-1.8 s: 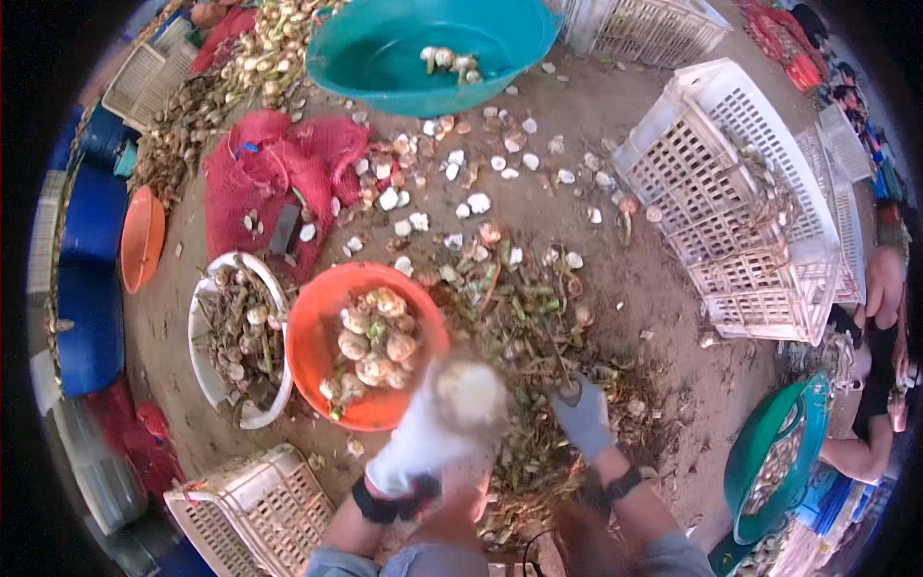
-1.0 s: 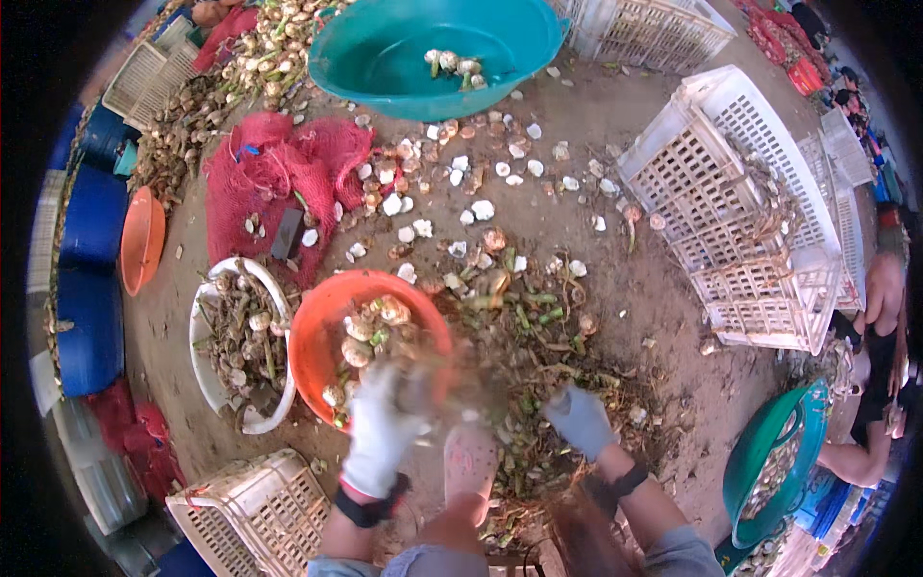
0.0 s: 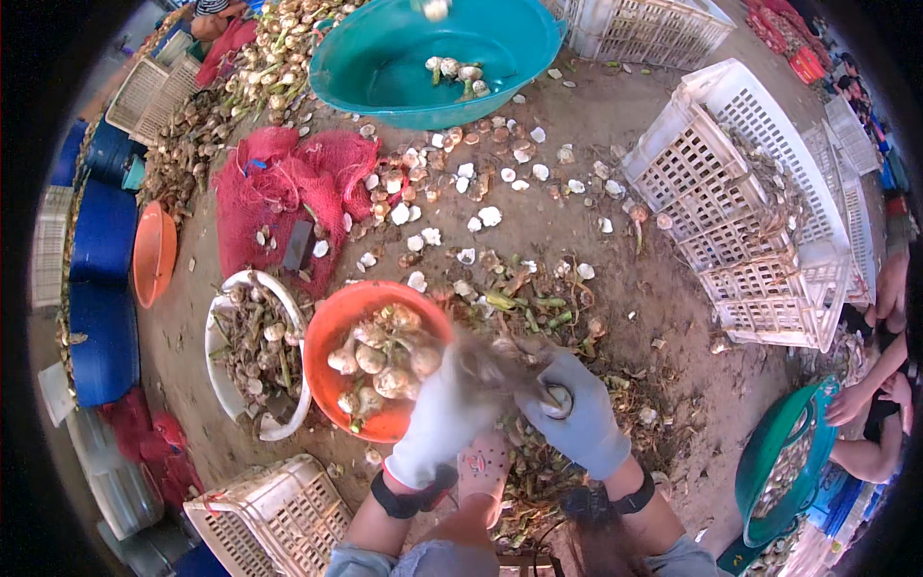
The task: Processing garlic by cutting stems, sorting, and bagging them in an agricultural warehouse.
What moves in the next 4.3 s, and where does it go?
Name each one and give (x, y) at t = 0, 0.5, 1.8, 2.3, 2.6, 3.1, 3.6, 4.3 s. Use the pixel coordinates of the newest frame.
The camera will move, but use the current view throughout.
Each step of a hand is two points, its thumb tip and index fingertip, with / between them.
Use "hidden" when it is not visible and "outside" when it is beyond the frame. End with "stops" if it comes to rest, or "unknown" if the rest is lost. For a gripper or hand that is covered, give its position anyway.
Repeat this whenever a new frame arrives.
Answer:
metal cleaver: (519, 361) (540, 384) (560, 362) (529, 382) (543, 401) (601, 310) (604, 295) (628, 307)
dirty garlic bulb: (483, 368) (502, 393) (500, 434) (484, 410) hidden hidden hidden hidden
dirty garlic bulb: hidden hidden hidden hidden hidden hidden (499, 375) (305, 360)
left hand: (508, 392)/(485, 357) (518, 421)/(495, 366) (523, 467)/(512, 401) (495, 431)/(486, 398) (428, 406)/(411, 358) (448, 306)/(428, 295) (519, 408)/(488, 341) (333, 353)/(321, 347)
right hand: (523, 400)/(536, 378) (531, 420)/(542, 392) (531, 421)/(526, 412) (522, 417)/(537, 401) (546, 416)/(558, 400) (602, 341)/(613, 335) (537, 376)/(544, 370) (610, 351)/(621, 338)

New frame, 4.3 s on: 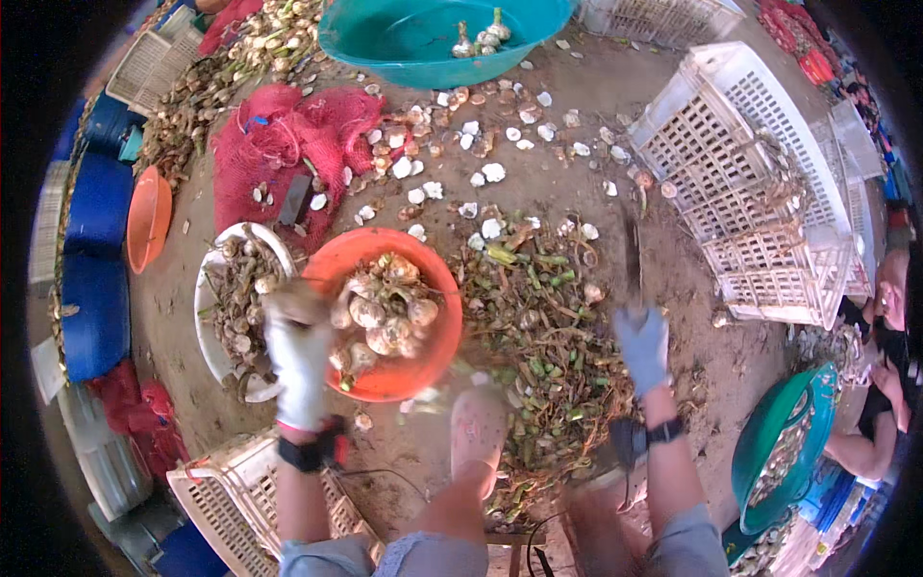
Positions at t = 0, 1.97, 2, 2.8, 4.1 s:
metal cleaver: (633, 267) (482, 418) (484, 421) (480, 369) (479, 401)
left hand: (326, 297)/(313, 288) (506, 384)/(499, 336) (508, 388)/(501, 340) (482, 381)/(473, 347) (503, 396)/(495, 358)
right hand: (615, 310)/(625, 299) (550, 390)/(552, 379) (551, 386)/(553, 375) (524, 393)/(530, 373) (542, 384)/(540, 369)

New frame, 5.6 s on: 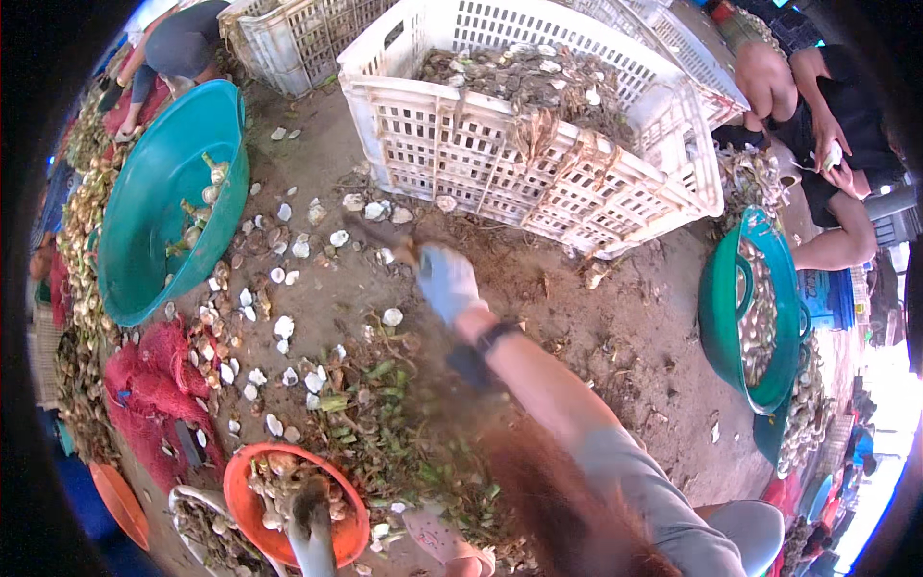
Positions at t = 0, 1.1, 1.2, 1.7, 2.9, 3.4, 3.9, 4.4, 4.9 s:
metal cleaver: (382, 237) (373, 544) (377, 541) (345, 493) hidden (350, 474) (390, 536) outside outside
garlic bulb with green stem: hidden (371, 507) (372, 507) (349, 534) hidden hidden hidden hidden hidden
left hand: (315, 507)/(305, 483) (396, 539)/(386, 526) (398, 539)/(386, 527) (366, 536)/(316, 522) (301, 518)/(248, 504) (244, 543)/(226, 534) outside outside outside
right hand: (417, 264)/(421, 257) (420, 503)/(411, 494) (424, 497)/(416, 489) (383, 521)/(384, 499) (580, 293)/(583, 283) (394, 496)/(400, 491) (430, 537)/(440, 526) outside/(334, 569) (527, 492)/(528, 473)

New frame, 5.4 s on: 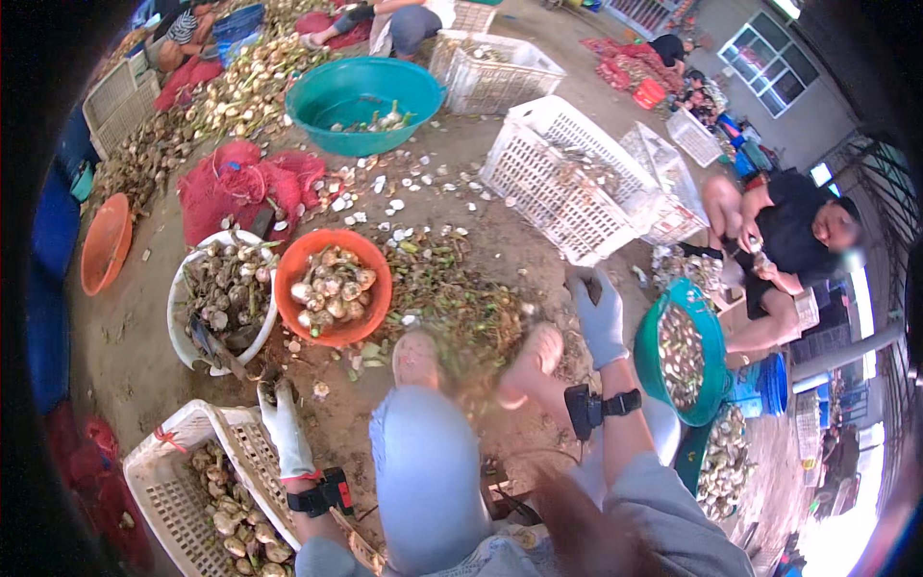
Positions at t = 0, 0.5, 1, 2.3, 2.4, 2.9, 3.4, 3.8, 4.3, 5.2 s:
pile of garlic stems and trimmings: (454, 303) (454, 303) (454, 303) (454, 303) (454, 303) (454, 303) (454, 303) (454, 303) (454, 303) (467, 271)
left hand: (280, 381)/(273, 369) (282, 398)/(283, 379) (282, 387)/(288, 360) (279, 423)/(288, 406) (285, 399)/(291, 386) (344, 364)/(312, 360) (366, 355)/(364, 342) (352, 387)/(350, 378) (432, 152)/(431, 138) (439, 226)/(431, 212)
right hand: (571, 285)/(570, 277) (677, 308)/(675, 297) (713, 337)/(712, 322) (674, 305)/(659, 292) (649, 294)/(635, 281) (501, 348)/(501, 339) (450, 449)/(445, 449) (492, 346)/(485, 342) (572, 238)/(571, 233) (544, 244)/(534, 241)

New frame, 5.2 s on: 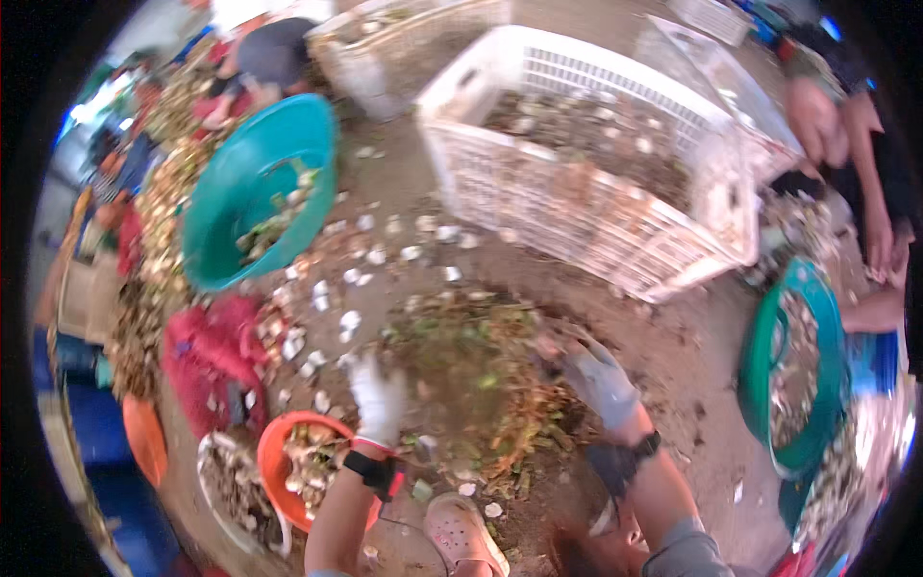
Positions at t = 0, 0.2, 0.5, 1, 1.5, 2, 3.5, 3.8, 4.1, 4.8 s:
pile of garlic stems and trimmings: (476, 382) (475, 375) (481, 381) (481, 381) (478, 371) (491, 371) (482, 380) (480, 359) (488, 328) (498, 413)
left hand: (400, 362)/(381, 342) (471, 424)/(469, 382) (280, 471)/(271, 451) (393, 391)/(378, 373) (429, 361)/(402, 355) (470, 368)/(457, 337) (360, 345)/(346, 331) (451, 326)/(428, 316) (477, 338)/(464, 323) (401, 383)/(385, 355)
right hand: (571, 348)/(557, 327) (528, 393)/(519, 371) (555, 381)/(551, 375) (587, 339)/(608, 312) (526, 357)/(545, 333) (542, 368)/(533, 345) (558, 313)/(563, 292) (493, 310)/(512, 296) (511, 314)/(513, 307) (603, 403)/(614, 384)

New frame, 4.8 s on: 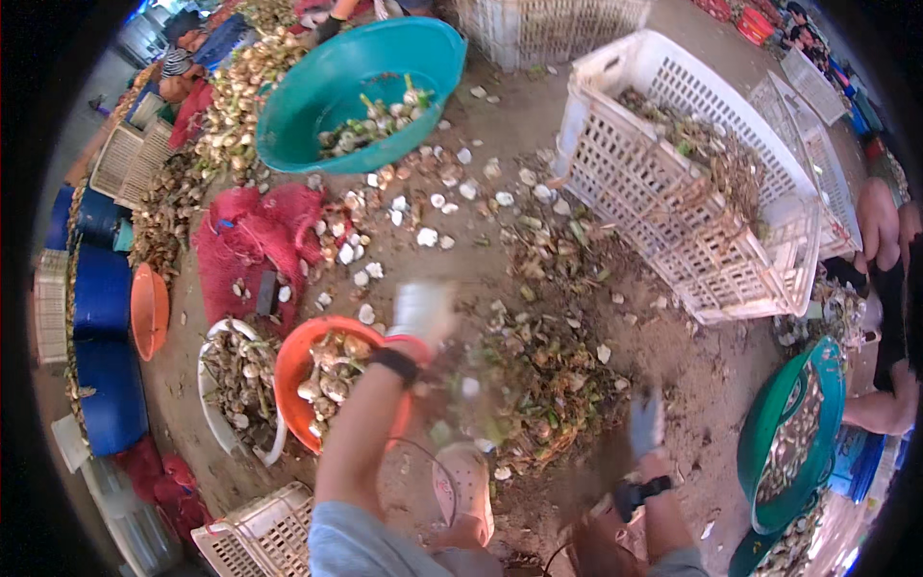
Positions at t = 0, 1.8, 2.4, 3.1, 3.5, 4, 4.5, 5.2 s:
pile of garlic stems and trimmings: (545, 375) (555, 343) (587, 399) (550, 359) (572, 339) (559, 321) (559, 321) (555, 307)
left hand: (460, 318)/(452, 286) (514, 337)/(509, 311) (721, 174)/(676, 99) (523, 388)/(501, 365) (542, 410)/(550, 367) (303, 373)/(312, 369) (445, 359)/(443, 331) (492, 222)/(463, 203)
right hand: (635, 398)/(648, 384) (594, 322)/(612, 311) (805, 177)/(814, 161) (529, 403)/(535, 403) (618, 366)/(626, 356) (601, 394)/(603, 375) (541, 388)/(544, 374) (649, 311)/(665, 307)

